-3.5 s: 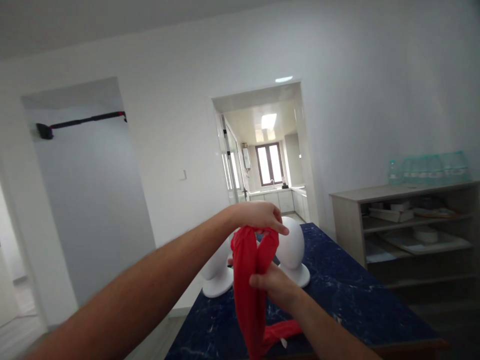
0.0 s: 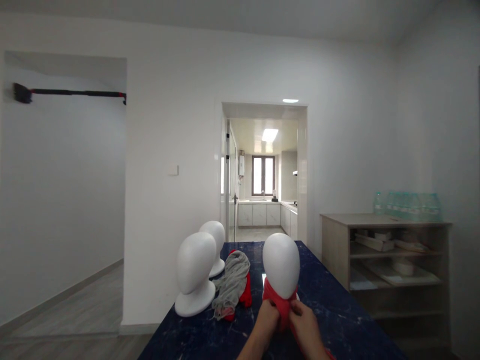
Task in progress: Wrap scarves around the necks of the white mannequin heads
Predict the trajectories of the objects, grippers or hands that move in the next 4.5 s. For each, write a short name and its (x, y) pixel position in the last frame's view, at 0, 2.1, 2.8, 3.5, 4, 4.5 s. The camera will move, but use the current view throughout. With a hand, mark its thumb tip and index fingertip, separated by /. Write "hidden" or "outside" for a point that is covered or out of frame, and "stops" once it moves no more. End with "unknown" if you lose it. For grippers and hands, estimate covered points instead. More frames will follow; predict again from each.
thin red scarf: (281, 304) (286, 306) (296, 302) (290, 297) (308, 271) (320, 252)
white mannequin head: (281, 266) (283, 266) (286, 268) (288, 267) (305, 246) (318, 230)
right hand: (287, 310)/(284, 311) (296, 314)/(296, 316) (337, 310)/(336, 318) (300, 298)/(298, 277) unknown

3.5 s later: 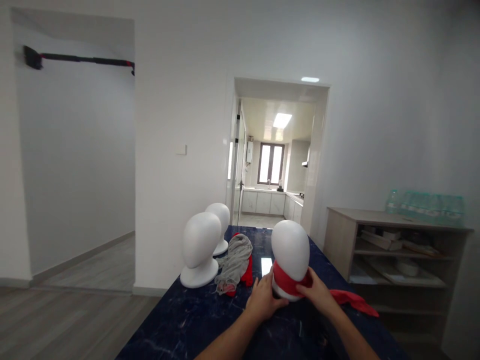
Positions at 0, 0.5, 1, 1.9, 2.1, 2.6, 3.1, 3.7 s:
thin red scarf: (289, 283) (309, 261) (324, 245) (300, 246) stops
white mannequin head: (290, 255) (309, 237) (324, 223) (299, 227) stops
white mannequin head: (201, 247) (201, 247) (201, 247) (201, 247) (201, 247) (201, 247) (195, 248) (190, 249)
left hand: (286, 307)/(273, 267) (283, 301)/(276, 269) (284, 303)/(281, 287) (284, 299)/(282, 290) (282, 299)/(280, 289) (202, 271)/(194, 263) unknown

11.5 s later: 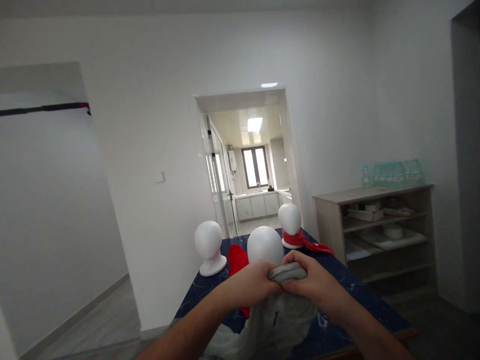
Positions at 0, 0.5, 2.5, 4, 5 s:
gray scarf: (281, 305) (284, 288) (237, 255) (284, 294) (281, 293)
left hand: (286, 292)/(286, 294) (282, 321)/(287, 317) (226, 250)/(220, 243) (295, 299)/(293, 286) (284, 299)/(280, 282)
right hand: (284, 286)/(284, 273) (287, 293)/(284, 293) (287, 249)/(286, 249) (296, 288)/(298, 285) (294, 299)/(292, 300)

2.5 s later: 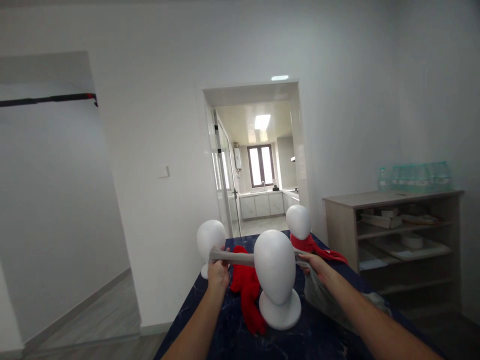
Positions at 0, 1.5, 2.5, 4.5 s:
gray scarf: (241, 259) (294, 309) (289, 305) (264, 319)
left hand: (229, 253)/(223, 245) (308, 318)/(305, 301) (294, 315)/(288, 293) unknown
right hand: (296, 255)/(295, 255) (308, 302)/(309, 298) (303, 313)/(301, 314) (309, 315)/(306, 314)

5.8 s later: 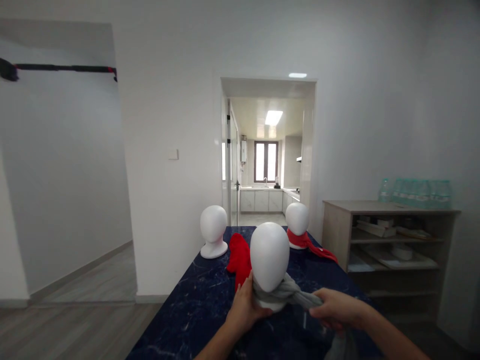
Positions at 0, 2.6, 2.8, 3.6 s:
white mannequin head: (269, 260) (314, 242) stops
gray scarf: (285, 293) (310, 263) stops
left hand: (271, 315)/(259, 274) (271, 321)/(273, 308) (271, 322)/(274, 309) (253, 302)/(259, 293)
right hand: (314, 313)/(315, 314) (312, 259)/(316, 248) (311, 260)/(318, 250) (295, 300)/(292, 294)

